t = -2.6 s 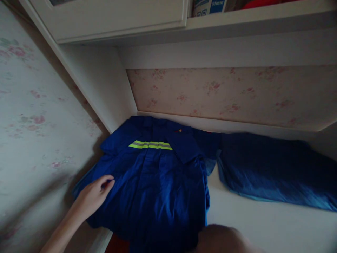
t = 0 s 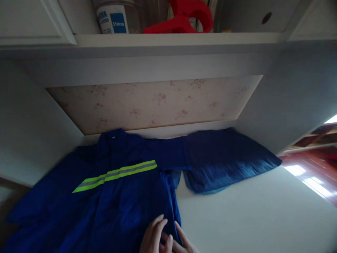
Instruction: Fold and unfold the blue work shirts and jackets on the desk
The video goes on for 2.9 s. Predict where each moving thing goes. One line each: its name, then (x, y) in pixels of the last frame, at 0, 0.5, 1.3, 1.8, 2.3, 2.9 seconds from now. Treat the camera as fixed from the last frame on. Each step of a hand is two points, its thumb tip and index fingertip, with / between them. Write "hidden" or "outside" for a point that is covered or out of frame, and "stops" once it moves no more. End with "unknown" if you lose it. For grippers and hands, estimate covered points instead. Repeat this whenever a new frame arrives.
navy work shirt with thin stripe and chest logos: (226, 158) (226, 158) (229, 156) (228, 157) (232, 164) hidden
left hand: (167, 235)/(166, 220) (168, 231)/(168, 212) (188, 219)/(188, 209) (204, 222)/(201, 208) (212, 183)/(210, 163) outside

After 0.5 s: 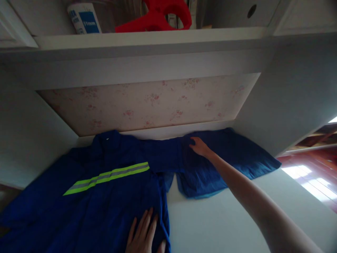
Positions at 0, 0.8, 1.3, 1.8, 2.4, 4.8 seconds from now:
navy work shirt with thin stripe and chest logos: (226, 162) (225, 158) (224, 158) (226, 166) hidden (103, 219)
left hand: (156, 235)/(157, 216) (175, 224)/(176, 214) (193, 227)/(190, 212) (202, 186)/(200, 166) outside unknown
right hand: (190, 145)/(188, 138) (190, 143)/(188, 138) (184, 140)/(184, 139) (244, 203)/(245, 207) unknown

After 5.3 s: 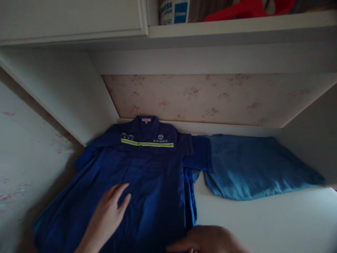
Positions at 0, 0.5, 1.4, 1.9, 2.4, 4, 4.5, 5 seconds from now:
light blue work shirt with thin stripe: (255, 167) (255, 167) (255, 167) (274, 154) (293, 171) (323, 236) (305, 245) (269, 248)
left hand: (127, 195)/(126, 186) (177, 182)/(179, 179) (177, 181)/(179, 180) (177, 180)/(179, 180) (230, 161)/(228, 156) (212, 176)/(215, 175) (237, 192)/(236, 191) (62, 147)/(69, 145)

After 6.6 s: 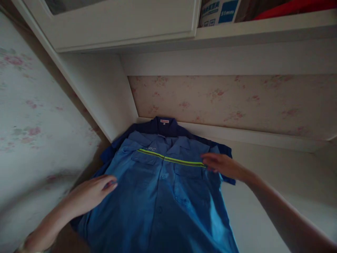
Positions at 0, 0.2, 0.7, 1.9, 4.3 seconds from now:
light blue work shirt with thin stripe: (161, 200) (162, 193) (163, 181) (158, 200) (230, 224)
left hand: (116, 186)/(117, 184) (149, 137)/(151, 139) (147, 138)/(150, 137) (140, 154)/(139, 146) unknown
right hand: (204, 161)/(199, 159) (190, 140)/(190, 137) (192, 141)/(184, 134) (207, 157)/(210, 157) (331, 188)/(314, 183)

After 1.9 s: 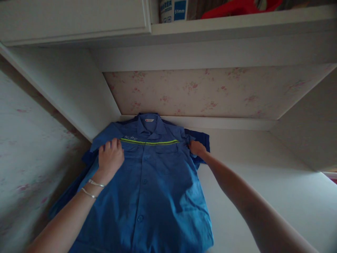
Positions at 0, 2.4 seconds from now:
light blue work shirt with thin stripe: (145, 190) (208, 198)
right hand: (188, 145)/(190, 145) (272, 154)/(263, 153)

